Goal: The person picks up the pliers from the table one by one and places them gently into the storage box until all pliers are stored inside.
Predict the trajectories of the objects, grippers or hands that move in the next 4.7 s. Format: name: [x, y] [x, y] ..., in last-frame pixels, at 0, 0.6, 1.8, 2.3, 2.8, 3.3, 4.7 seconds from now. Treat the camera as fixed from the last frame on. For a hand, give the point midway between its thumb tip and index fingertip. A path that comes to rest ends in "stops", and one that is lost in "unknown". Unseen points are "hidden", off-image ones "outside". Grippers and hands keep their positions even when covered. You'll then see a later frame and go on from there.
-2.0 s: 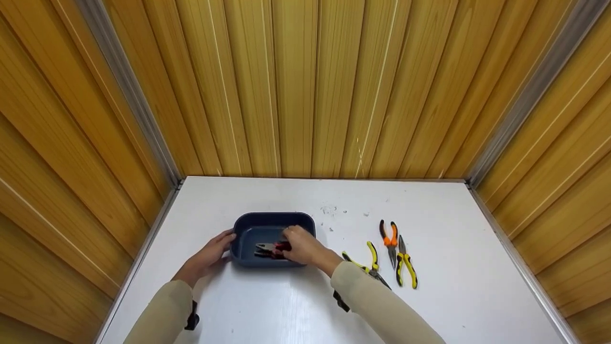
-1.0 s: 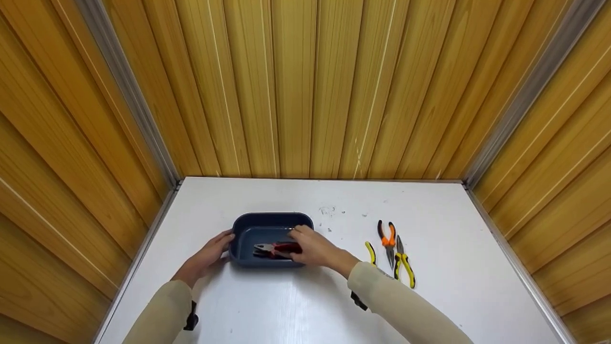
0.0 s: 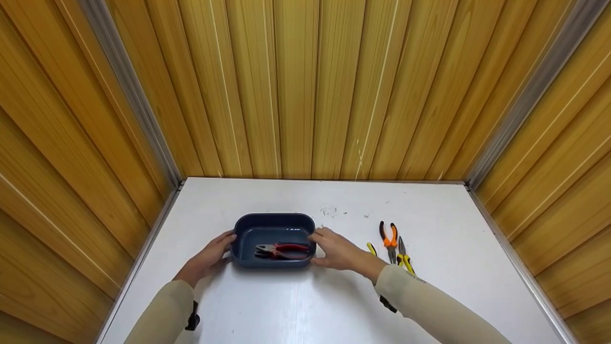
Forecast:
yellow and black open-jawed pliers: [371, 249] [371, 249] [371, 249] [371, 249] [371, 249] [371, 249] [357, 270]
right hand: [314, 253] [323, 251] [351, 249] [360, 251] [370, 253] [375, 256] [359, 265]

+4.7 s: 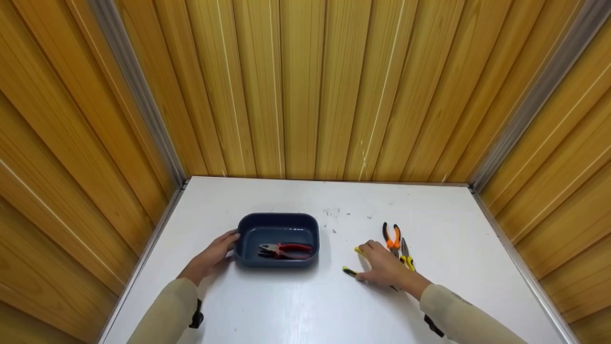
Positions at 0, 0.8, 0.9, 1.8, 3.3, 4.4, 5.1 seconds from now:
yellow and black open-jawed pliers: [364, 268] [358, 268] [358, 269] [357, 269] [327, 238] [294, 229] [283, 228]
right hand: [362, 266] [359, 268] [359, 269] [358, 271] [328, 241] [295, 231] [283, 231]

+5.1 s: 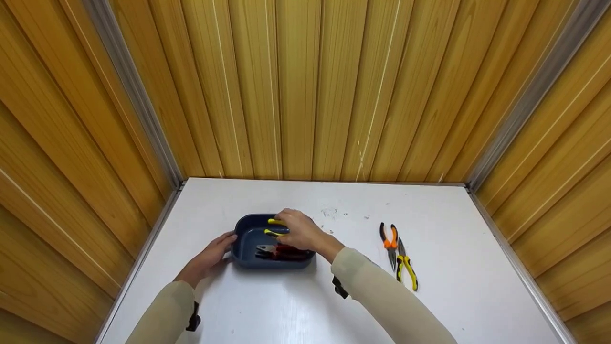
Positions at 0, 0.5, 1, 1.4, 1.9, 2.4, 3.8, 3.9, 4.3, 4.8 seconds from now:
yellow and black open-jawed pliers: [280, 229] [274, 231] [274, 235] [276, 241] [280, 244] [281, 248] stops
right hand: [280, 232] [275, 233] [275, 237] [276, 241] [279, 247] [289, 247] [315, 240] [318, 239] [329, 235] [344, 237]

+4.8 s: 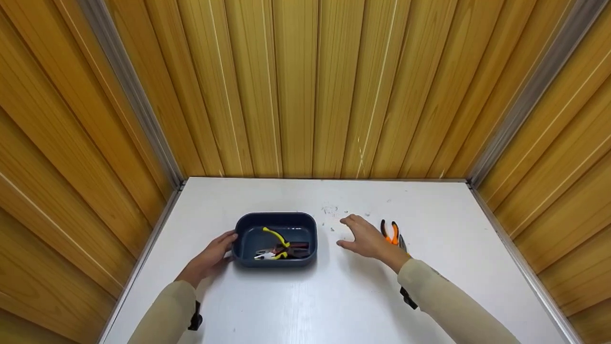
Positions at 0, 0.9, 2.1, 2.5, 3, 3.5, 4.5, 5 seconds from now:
orange and black needle-nose pliers: [392, 239] [392, 239] [392, 239] [392, 239] [389, 240] [389, 239] [370, 238] [368, 239]
right hand: [344, 235] [364, 236] [387, 228] [393, 229] [397, 234] [395, 243] [381, 242] [378, 240]

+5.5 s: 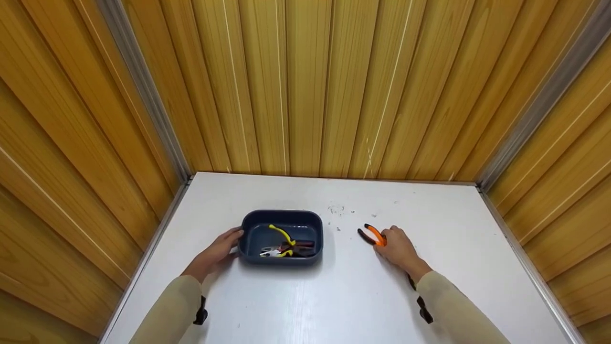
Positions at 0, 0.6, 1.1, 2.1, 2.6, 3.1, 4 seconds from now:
orange and black needle-nose pliers: [378, 240] [377, 240] [373, 239] [355, 231] [345, 229] [332, 227] [322, 227]
right hand: [383, 246] [384, 247] [377, 245] [357, 236] [346, 234] [334, 233] [323, 232]

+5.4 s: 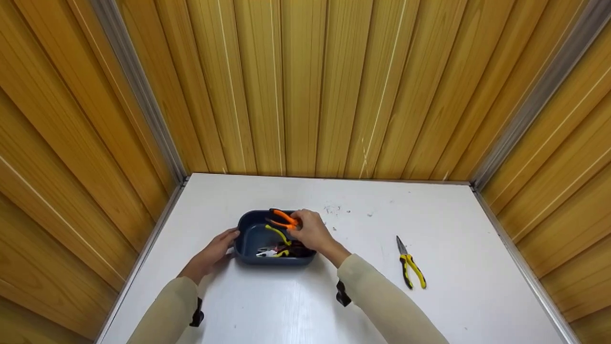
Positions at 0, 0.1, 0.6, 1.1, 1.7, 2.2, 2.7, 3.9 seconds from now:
right hand: [293, 228] [290, 229] [286, 230] [290, 234] [294, 235] [297, 236] [302, 237] [331, 236]

